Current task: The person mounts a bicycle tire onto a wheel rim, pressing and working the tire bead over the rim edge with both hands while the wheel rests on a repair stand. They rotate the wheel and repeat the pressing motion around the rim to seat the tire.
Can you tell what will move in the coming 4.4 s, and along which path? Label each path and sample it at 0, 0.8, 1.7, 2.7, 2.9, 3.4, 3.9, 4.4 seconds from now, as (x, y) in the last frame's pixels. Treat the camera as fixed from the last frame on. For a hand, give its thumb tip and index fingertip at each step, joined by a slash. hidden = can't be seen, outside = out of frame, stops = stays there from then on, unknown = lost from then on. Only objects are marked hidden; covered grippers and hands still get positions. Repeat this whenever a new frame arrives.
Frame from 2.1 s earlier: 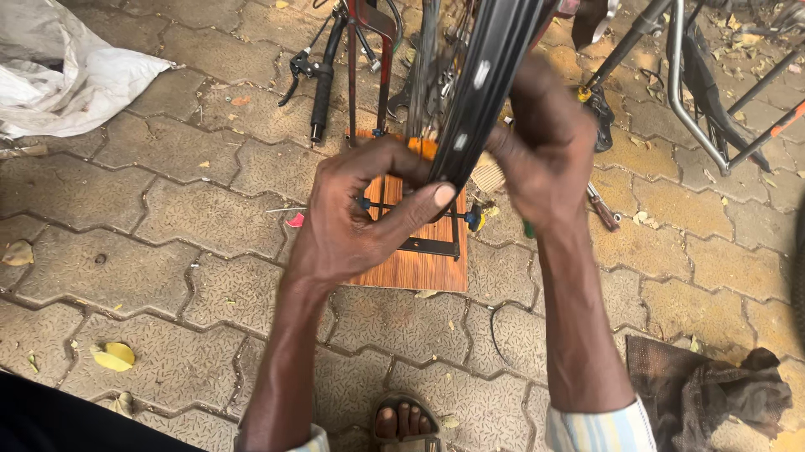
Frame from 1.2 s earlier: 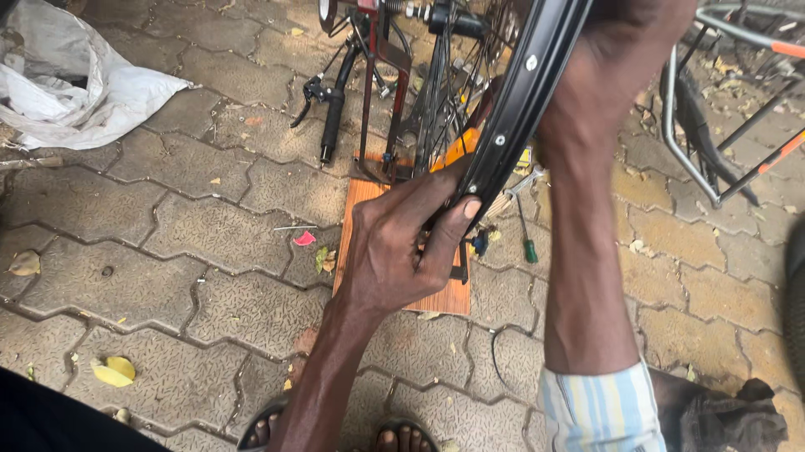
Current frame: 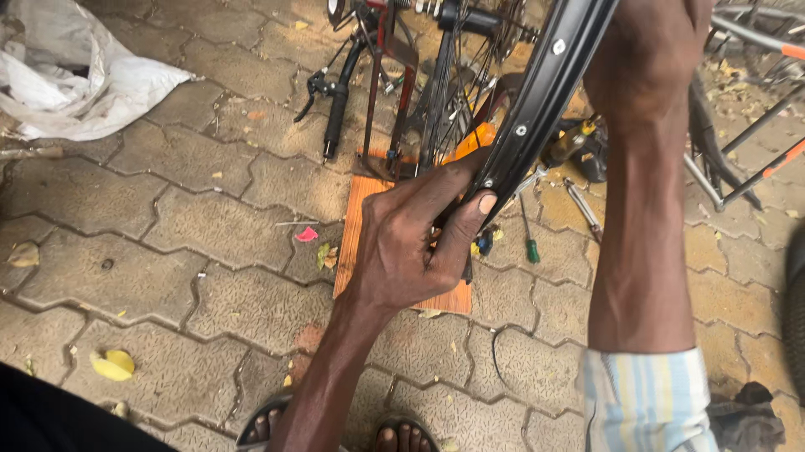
left hand: (487, 191)/(489, 153) (474, 199)/(477, 173) (483, 188)/(489, 161) (474, 196)/(481, 165) (475, 195)/(479, 165) (476, 182)/(483, 150) (476, 188)/(474, 136) (478, 187)/(479, 128)
right hand: outside/(615, 4) (554, 17)/(540, 27) (537, 21)/(566, 17) (552, 17)/(562, 7) outside (530, 17)/(561, 20) (572, 42)/(552, 20) (521, 53)/outside

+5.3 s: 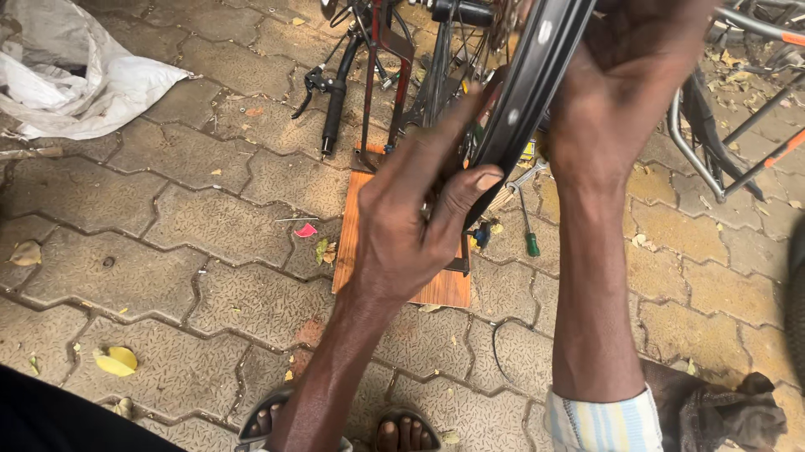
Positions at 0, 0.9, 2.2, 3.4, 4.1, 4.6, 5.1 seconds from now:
black spoked bicycle wheel: (521, 100) (522, 95) (518, 98) (520, 124) (518, 141) (536, 111) (532, 108)
round silver spoke wrench: hidden hidden hidden (604, 71) (506, 235) (488, 255) (487, 257)
left hand: (483, 173)/(464, 103) (476, 181)/(477, 121) (481, 173)/(480, 113) (469, 206)/(472, 171) (464, 156)/(460, 138) (549, 149)/(507, 144) (532, 142)/(503, 135)
right hand: (536, 17)/outside outside/(583, 3) (574, 10)/outside (569, 83)/(593, 74) (495, 249)/(503, 239) (473, 270)/(485, 260) (470, 272)/(482, 262)

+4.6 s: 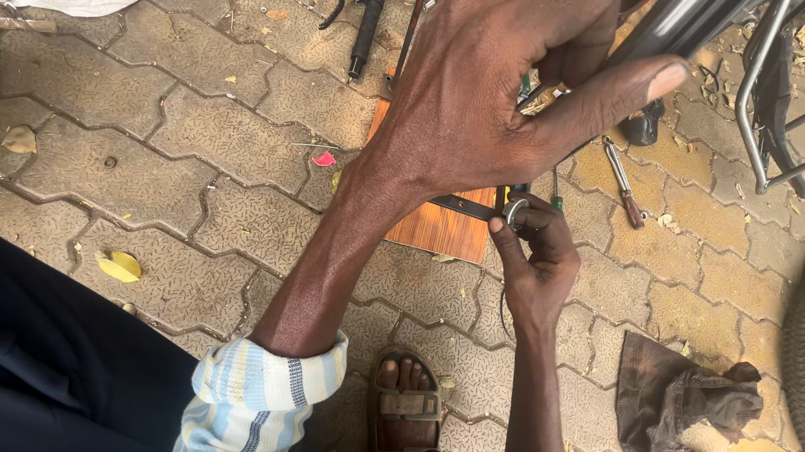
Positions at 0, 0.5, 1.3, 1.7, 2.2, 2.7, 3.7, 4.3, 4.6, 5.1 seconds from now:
black spoked bicycle wheel: (654, 38) (642, 36) (643, 44) (644, 47) (639, 44) (641, 44) (651, 34) (567, 74) (550, 77) (573, 62)
round silver spoke wrench: (516, 211) (514, 213) (513, 213) (513, 214) (514, 214) (513, 214) (510, 212) (542, 166) hidden hidden
left hand: (659, 89)/(599, 78) (632, 79)/(590, 68) (651, 90)/(602, 80) (634, 95)/(575, 98) (629, 92)/(572, 91) (626, 92)/(565, 94) (637, 76)/(598, 66) (494, 215)/(469, 131) (436, 192)/(443, 177) (509, 153)/(527, 77)
right hand: (496, 224)/(511, 216) (493, 226)/(508, 217) (492, 226)/(506, 219) (491, 227)/(505, 219) (493, 227)/(506, 220) (492, 226)/(505, 219) (492, 226)/(504, 217) (514, 180)/(555, 148) (513, 150)/(539, 114) outside

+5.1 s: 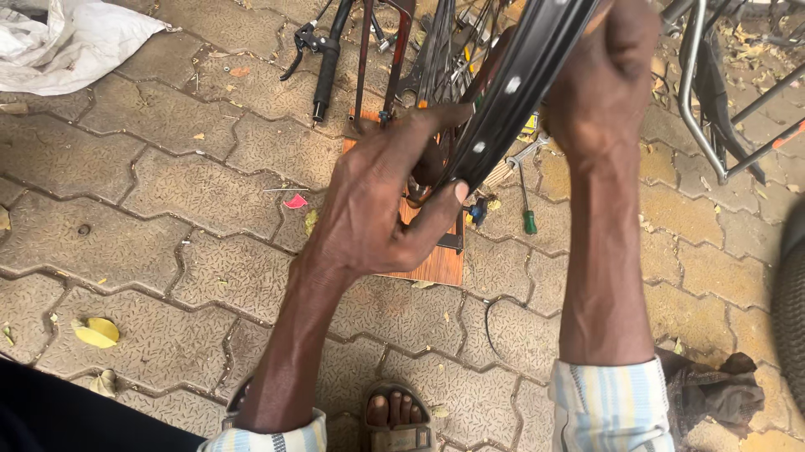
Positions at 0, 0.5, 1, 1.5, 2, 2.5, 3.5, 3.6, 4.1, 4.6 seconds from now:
black spoked bicycle wheel: (509, 90) (525, 75) (534, 66) (533, 67) (534, 65) (533, 63) (549, 60) (545, 53) (542, 51) (553, 47)
left hand: (458, 181)/(463, 111) (471, 164)/(461, 102) (469, 172)/(456, 159) (469, 174)/(452, 177) (466, 172)/(451, 174) (474, 164)/(459, 162) (485, 166)/(478, 153) (482, 167)/(477, 151) (476, 161)/(474, 152) (516, 164)/(500, 120)
right hand: (564, 9)/(563, 14) outside outside outside outside outside outside outside outside (587, 17)/outside

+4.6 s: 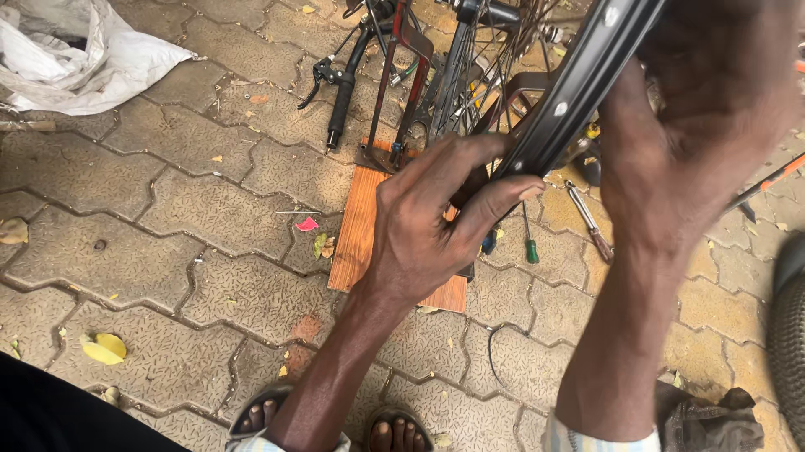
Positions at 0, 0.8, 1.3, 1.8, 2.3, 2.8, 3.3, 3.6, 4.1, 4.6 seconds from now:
black spoked bicycle wheel: (563, 98) (562, 89) (569, 80) (565, 89) (560, 98) (561, 94) (562, 98) (556, 98) stops
round silver spoke wrench: (603, 11) outside hidden hidden hidden (555, 17) hidden hidden hidden hidden
left hand: (527, 200)/(513, 160) (496, 182)/(497, 128) (499, 179)/(505, 121) (497, 183)/(503, 129) (499, 184)/(502, 128) (508, 187)/(497, 110) (503, 177)/(507, 106) (502, 174)/(502, 107) (513, 168)/(506, 103) (501, 172)/(503, 107)
right hand: (594, 73)/(670, 13) (566, 68)/(631, 24) (539, 51)/(607, 45) (522, 23)/(530, 2) (551, 45)/outside (580, 48)/(578, 16) (533, 54)/outside (542, 23)/(594, 30) (540, 43)/(591, 54) (609, 39)/outside

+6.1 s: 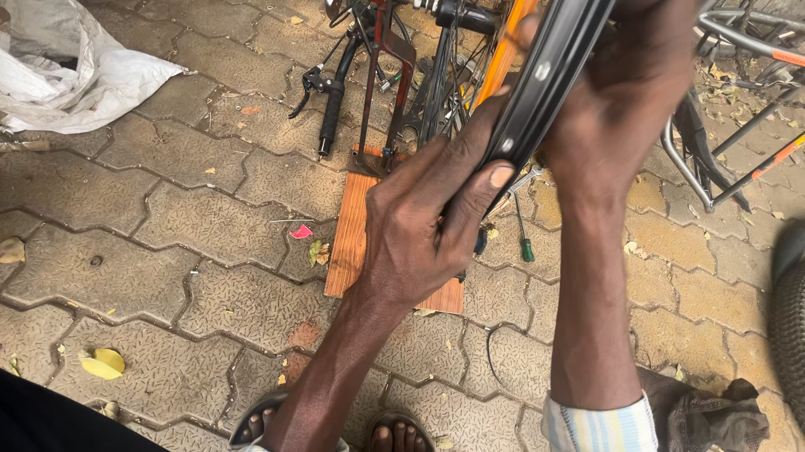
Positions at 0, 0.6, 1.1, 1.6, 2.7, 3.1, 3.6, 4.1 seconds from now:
left hand: (498, 163)/(492, 92) (486, 180)/(482, 118) (485, 176)/(482, 121) (487, 175)/(481, 120) (488, 179)/(485, 126) (485, 178)/(485, 122) (492, 177)/(474, 114) (492, 177)/(490, 120)
right hand: (544, 31)/(609, 1) (605, 16)/outside (507, 11)/(586, 27) (522, 47)/(568, 66) (559, 14)/(599, 10) (550, 14)/(579, 33) (550, 50)/(566, 20) (520, 61)/outside

